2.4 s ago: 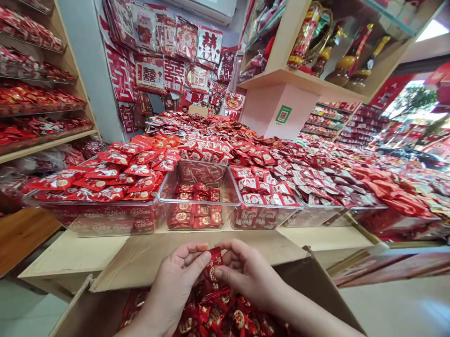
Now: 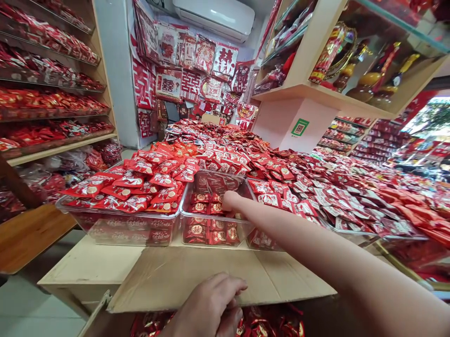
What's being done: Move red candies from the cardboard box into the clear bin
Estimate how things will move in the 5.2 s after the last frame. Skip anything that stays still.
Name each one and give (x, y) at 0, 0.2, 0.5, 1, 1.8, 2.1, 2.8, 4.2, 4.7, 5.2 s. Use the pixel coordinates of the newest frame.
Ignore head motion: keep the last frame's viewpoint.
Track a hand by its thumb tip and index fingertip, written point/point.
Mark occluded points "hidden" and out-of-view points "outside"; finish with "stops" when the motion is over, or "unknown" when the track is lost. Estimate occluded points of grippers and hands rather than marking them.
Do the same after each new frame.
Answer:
left hand: (230, 312)/(249, 293) (231, 315)/(249, 299) (230, 314)/(250, 298) (232, 313)/(250, 303) (235, 313)/(248, 305) (233, 316)/(248, 307) (238, 315)/(249, 311) stops

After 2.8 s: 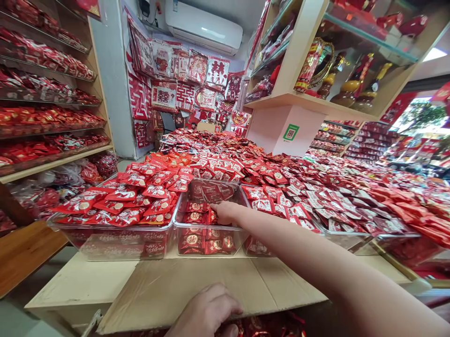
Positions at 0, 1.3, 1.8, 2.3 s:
right hand: (219, 222)/(209, 205) (226, 214)/(223, 212) unknown

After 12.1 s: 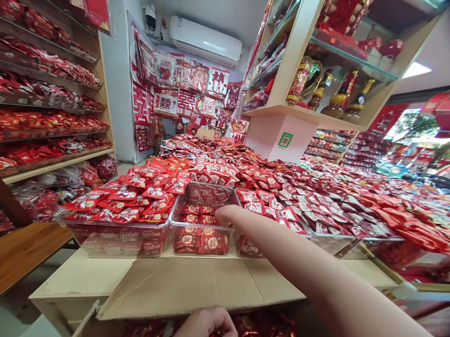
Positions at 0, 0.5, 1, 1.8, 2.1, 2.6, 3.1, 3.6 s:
red candy packet with gold emblem: hidden hidden hidden hidden hidden hidden (230, 316) (215, 275)
right hand: (227, 232)/(226, 231) (228, 232)/(231, 227) (230, 242)/(233, 239) (215, 251)/(220, 242) (212, 247)/(222, 237) unknown

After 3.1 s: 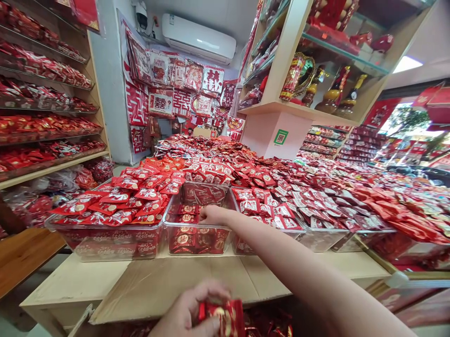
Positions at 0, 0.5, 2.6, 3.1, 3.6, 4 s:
red candy packet with gold emblem: (224, 316) (209, 276) hidden hidden hidden hidden
left hand: (220, 306)/(224, 284) (208, 273)/(202, 257) (208, 299)/(212, 304) unknown
right hand: (200, 230)/(202, 228) (211, 250)/(212, 250) (188, 233)/(195, 239) unknown

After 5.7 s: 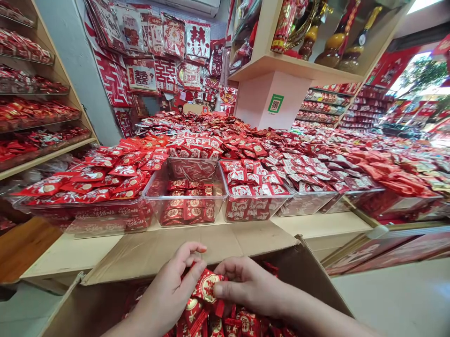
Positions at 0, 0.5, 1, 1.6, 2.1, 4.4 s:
red candy packet with gold emblem: (208, 286) (193, 317) (191, 293) hidden hidden hidden
red candy packet with gold emblem: hidden hidden hidden (206, 297) (197, 176) hidden
left hand: (205, 259)/(207, 249) (214, 277)/(211, 278) (188, 253)/(198, 233) (215, 293)/(205, 259) (193, 252)/(199, 255) outside/(208, 333)
right hand: (217, 286)/(216, 287) (215, 301)/(218, 287) (212, 290)/(209, 316) (214, 326)/(199, 281) (200, 181)/(204, 174) outside/(207, 326)

